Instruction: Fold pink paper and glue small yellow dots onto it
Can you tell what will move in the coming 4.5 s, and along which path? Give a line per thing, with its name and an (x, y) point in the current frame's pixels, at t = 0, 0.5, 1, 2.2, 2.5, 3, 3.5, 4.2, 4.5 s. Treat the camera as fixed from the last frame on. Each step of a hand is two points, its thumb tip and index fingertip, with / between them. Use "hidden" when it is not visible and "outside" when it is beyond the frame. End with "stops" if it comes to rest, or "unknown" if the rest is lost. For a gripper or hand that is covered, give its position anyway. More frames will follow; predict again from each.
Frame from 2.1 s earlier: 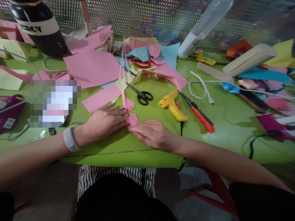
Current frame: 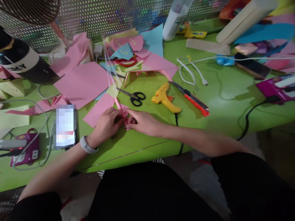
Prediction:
folded pink paper: (124, 115) (127, 118) (126, 116) (126, 114) (126, 114) (126, 114) (125, 114) (125, 115) (119, 120)
left hand: (125, 119)/(122, 119) (125, 118)/(123, 120) (124, 117)/(123, 118) (133, 145)/(130, 121) (134, 146)/(130, 121) (133, 148)/(130, 123) (132, 151)/(132, 123) (125, 153)/(132, 128) (111, 149)/(119, 132)
right hand: (126, 127)/(120, 110) (139, 130)/(130, 129) (133, 139)/(130, 128) (133, 137)/(129, 126) (133, 135)/(130, 126) (133, 135)/(131, 126) (133, 136)/(132, 125) (135, 115)/(130, 112) (125, 110)/(122, 110)

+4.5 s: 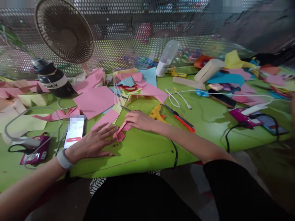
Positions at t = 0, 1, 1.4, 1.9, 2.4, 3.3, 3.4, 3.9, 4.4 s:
folded pink paper: (122, 130) (121, 126) (125, 130) (128, 128) (129, 126) (128, 123) stops
left hand: (114, 154)/(122, 139) (124, 124)/(125, 125) (128, 129)/(128, 131) (124, 136)/(125, 131) (130, 149)/(133, 133) (129, 147)/(132, 131) (128, 147)/(132, 130) (129, 149)/(131, 132) (129, 147)/(131, 129)
right hand: (128, 123)/(125, 123) (134, 129)/(130, 127) (134, 139)/(129, 140) (135, 136)/(132, 137) (134, 136)/(132, 136) (133, 131)/(134, 134) (133, 131)/(134, 133) stops

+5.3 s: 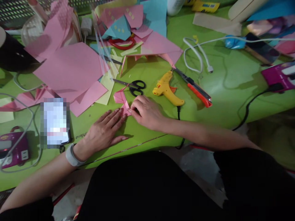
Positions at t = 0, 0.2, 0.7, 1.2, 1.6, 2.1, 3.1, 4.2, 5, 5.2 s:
left hand: (127, 139)/(127, 115) (128, 139)/(127, 116) (129, 139)/(127, 115) (128, 138)/(127, 115) (127, 137)/(127, 123) (130, 139)/(127, 121) (135, 136)/(126, 122) (131, 134)/(123, 126) (130, 133)/(127, 116) (131, 132)/(128, 115)
right hand: (130, 109)/(132, 111) (130, 109)/(132, 112) (128, 109)/(132, 111) (127, 109)/(130, 109) (125, 109)/(131, 109) (125, 109)/(131, 109) (126, 106)/(130, 105) (128, 111)/(130, 107) stops

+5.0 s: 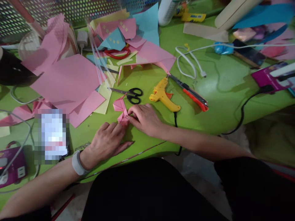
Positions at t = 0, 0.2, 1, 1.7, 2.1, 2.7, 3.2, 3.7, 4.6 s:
folded pink paper: (123, 111) (123, 110) (123, 110) (123, 109) (123, 110) (123, 110) (119, 113) (106, 100) (110, 120)
left hand: (131, 142)/(127, 125) (131, 141)/(128, 124) (131, 141)/(128, 127) (131, 141)/(127, 127) (131, 142)/(128, 126) (131, 143)/(126, 127) (111, 120)/(109, 110) (40, 94)/(82, 96) (87, 123)/(81, 103)
right hand: (127, 116)/(128, 115) (130, 117)/(130, 116) (132, 124)/(137, 128) (132, 125)/(137, 129) (131, 125)/(137, 129) (132, 125)/(136, 129) (122, 130)/(121, 125) (128, 115)/(117, 114) (114, 121)/(119, 119)

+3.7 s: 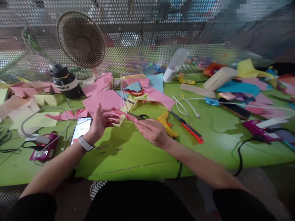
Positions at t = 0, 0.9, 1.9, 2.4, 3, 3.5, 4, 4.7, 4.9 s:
folded pink paper: (126, 115) (125, 128) (126, 125) (124, 121) (126, 124) stops
left hand: (100, 102)/(114, 109) (115, 122)/(114, 111) (124, 123)/(122, 123) (119, 122)/(116, 123) (102, 121)/(102, 121) (117, 116)/(114, 111) (110, 100)/(110, 99) (146, 95)/(146, 93) (146, 91)/(146, 91)
right hand: (139, 126)/(132, 124) (131, 125)/(133, 127) (132, 122)/(134, 121) (127, 120)/(131, 118) (157, 109)/(158, 110) (162, 110)/(162, 110) (173, 105)/(173, 107) (170, 106)/(169, 109) (171, 108)/(169, 111)

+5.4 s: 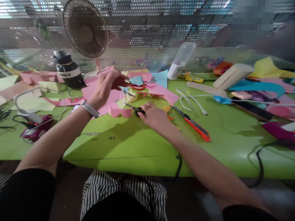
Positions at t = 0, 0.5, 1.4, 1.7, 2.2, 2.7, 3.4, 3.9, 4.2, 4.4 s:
black-handled scissors: (137, 110) (135, 110) (140, 107) (143, 111) (136, 128) (136, 129) stops
left hand: (121, 71)/(125, 80) (111, 102)/(110, 95) (113, 107)/(112, 106) (113, 106)/(111, 106) (116, 109)/(115, 110) (118, 109)/(115, 111) (119, 110)/(116, 112) stops
right hand: (140, 113)/(141, 111) (140, 115)/(142, 113) (143, 114)/(148, 116) (141, 116)/(145, 115) (131, 139)/(138, 133) (132, 140)/(138, 134) (132, 142)/(140, 136) stops

